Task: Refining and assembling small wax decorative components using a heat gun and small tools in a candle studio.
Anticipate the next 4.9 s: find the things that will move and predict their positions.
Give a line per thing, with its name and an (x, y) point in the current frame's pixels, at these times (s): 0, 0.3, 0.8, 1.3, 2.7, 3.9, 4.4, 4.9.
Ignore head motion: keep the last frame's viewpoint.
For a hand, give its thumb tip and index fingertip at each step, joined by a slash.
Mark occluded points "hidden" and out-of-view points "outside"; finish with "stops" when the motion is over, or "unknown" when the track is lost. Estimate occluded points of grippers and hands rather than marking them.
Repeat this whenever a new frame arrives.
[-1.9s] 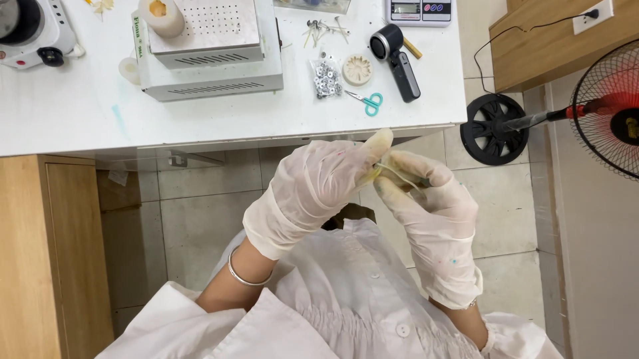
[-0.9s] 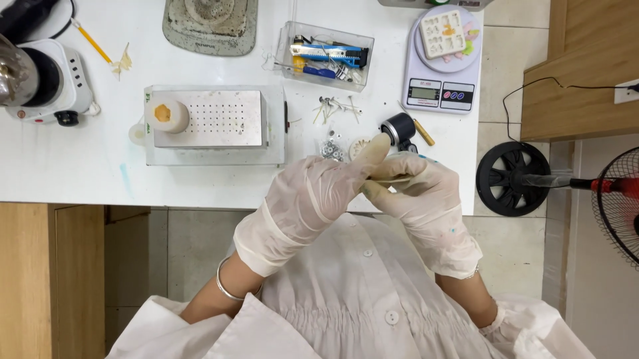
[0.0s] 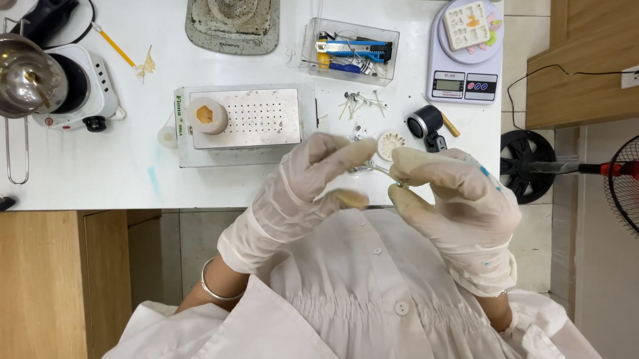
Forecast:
thin pale candle wick: (379, 170) (362, 164) (329, 121) (342, 124) (377, 115) (351, 131) (361, 123) (375, 127)
small round metal wick tab: (401, 183) (378, 180) (354, 149) (361, 163) (388, 151) (379, 162) (370, 157) (361, 152)
left hand: (373, 200)/(379, 147) (340, 174)/(376, 168) (338, 142)/(359, 143) (351, 144)/(361, 147) (339, 145)/(330, 108) (366, 174)/(373, 155) (371, 171)/(369, 165) (329, 148)/(357, 149)
right hand: (395, 197)/(428, 172) (372, 192)/(385, 170) (427, 147)/(430, 120) (375, 168)/(371, 161) (395, 163)/(385, 163) (393, 175)/(388, 173) (388, 184)/(393, 156) (381, 131)/(367, 156)

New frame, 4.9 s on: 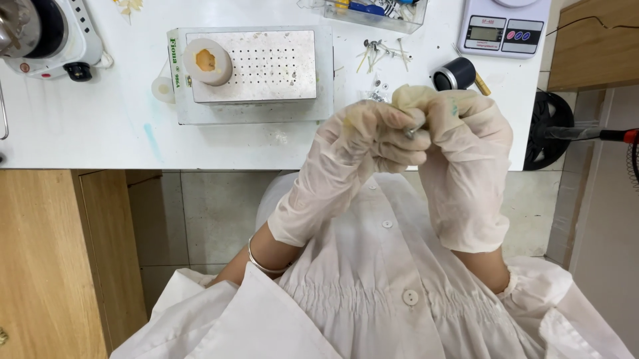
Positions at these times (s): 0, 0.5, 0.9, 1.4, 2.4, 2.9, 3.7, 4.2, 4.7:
thin pale candle wick: (433, 102) (448, 108) (459, 113) (460, 142) hidden hidden (413, 114) (429, 123) hidden
small round metal wick tab: (411, 132) (426, 128) (418, 115) (407, 97) (416, 128) (410, 128) (400, 129) (424, 140) (335, 171)
left hand: (373, 124)/(402, 126) (403, 129)/(404, 140) (390, 120)/(405, 112) (379, 98)/(405, 87) (403, 128)/(411, 104) (399, 134)/(403, 111) (392, 131)/(384, 110) (415, 149)/(419, 123) (336, 189)/(334, 155)
right hand: (444, 108)/(417, 137) (457, 102)/(446, 109) (510, 89)/(474, 94) (475, 103)/(484, 94) (422, 119)/(431, 117) (414, 136)/(423, 133) (436, 99)/(417, 93) (446, 95)/(423, 101) (341, 125)/(325, 123)

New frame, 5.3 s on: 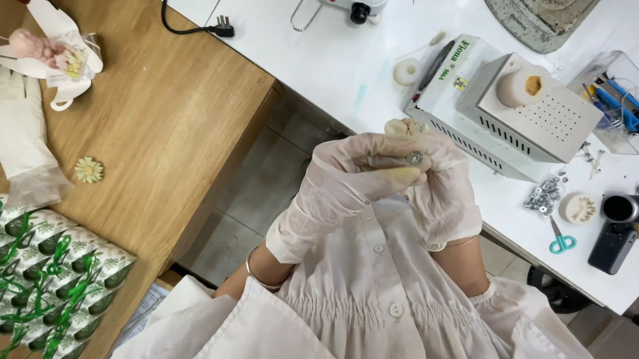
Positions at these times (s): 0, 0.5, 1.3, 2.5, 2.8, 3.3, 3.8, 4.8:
small round metal wick tab: (414, 158) (410, 88) outside outside outside outside outside outside
left hand: (405, 175)/(413, 149) (404, 102)/(407, 83) outside outside outside outside outside outside
right hand: (412, 135)/(403, 125) (409, 77)/(397, 71) (376, 1)/outside outside outside outside outside (389, 11)/(393, 10)

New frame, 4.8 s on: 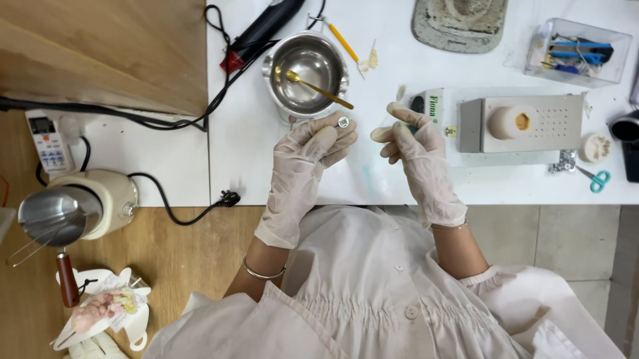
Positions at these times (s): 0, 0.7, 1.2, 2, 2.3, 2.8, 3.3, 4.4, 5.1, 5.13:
small round metal wick tab: (343, 123) (558, 169) (630, 185) outside outside outside outside outside stops
black handheld fan: (629, 141) outside outside outside outside outside outside stops
left hand: (328, 130)/(337, 118) (550, 175)/(547, 163) (627, 187)/(618, 177) outside outside outside outside outside/(635, 215) stops
right hand: (398, 126)/(393, 113) outside outside outside outside outside outside outside stops

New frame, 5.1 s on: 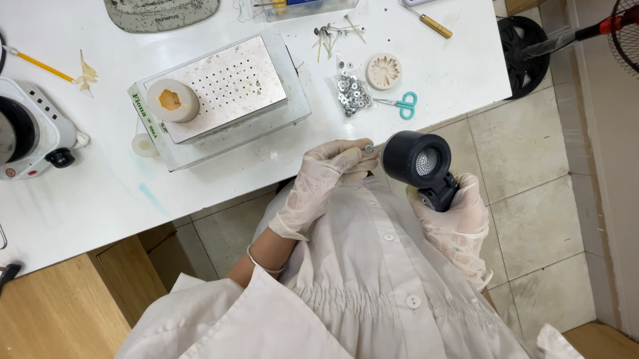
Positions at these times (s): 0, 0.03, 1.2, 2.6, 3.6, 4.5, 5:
left hand: (356, 150)/(369, 143) (356, 150)/(369, 143) (356, 150)/(369, 143) (353, 145)/(370, 136) (334, 132)/(368, 140) (340, 136)/(365, 136) (341, 136)/(370, 138)

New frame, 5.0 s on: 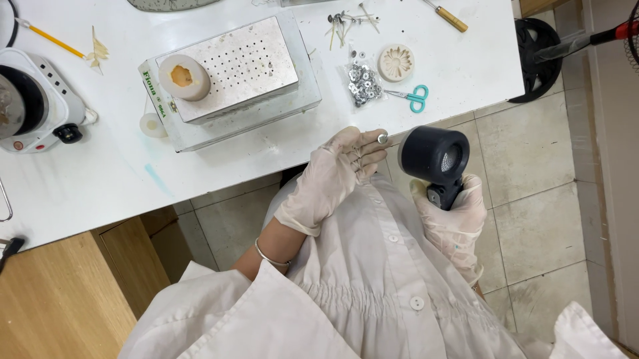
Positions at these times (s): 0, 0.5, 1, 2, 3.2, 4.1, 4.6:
small round metal wick tab: (382, 139) (381, 143) (383, 143) (443, 147) (422, 81) (397, 76) (392, 67)
black handheld fan: (434, 164) (424, 169) (425, 166) (492, 157) (470, 97) (446, 86) (447, 79)
left hand: (351, 130)/(380, 134) (352, 134)/(379, 137) (345, 136)/(377, 136) (400, 151)/(431, 144) (379, 89)/(409, 78) (361, 82)/(386, 75) (361, 75)/(382, 66)
right hand: (414, 182)/(440, 183) (413, 187)/(442, 182) (409, 187)/(436, 184) (483, 179)/(522, 146) (451, 125)/(492, 95) (424, 116)/(451, 91) (430, 109)/(460, 80)

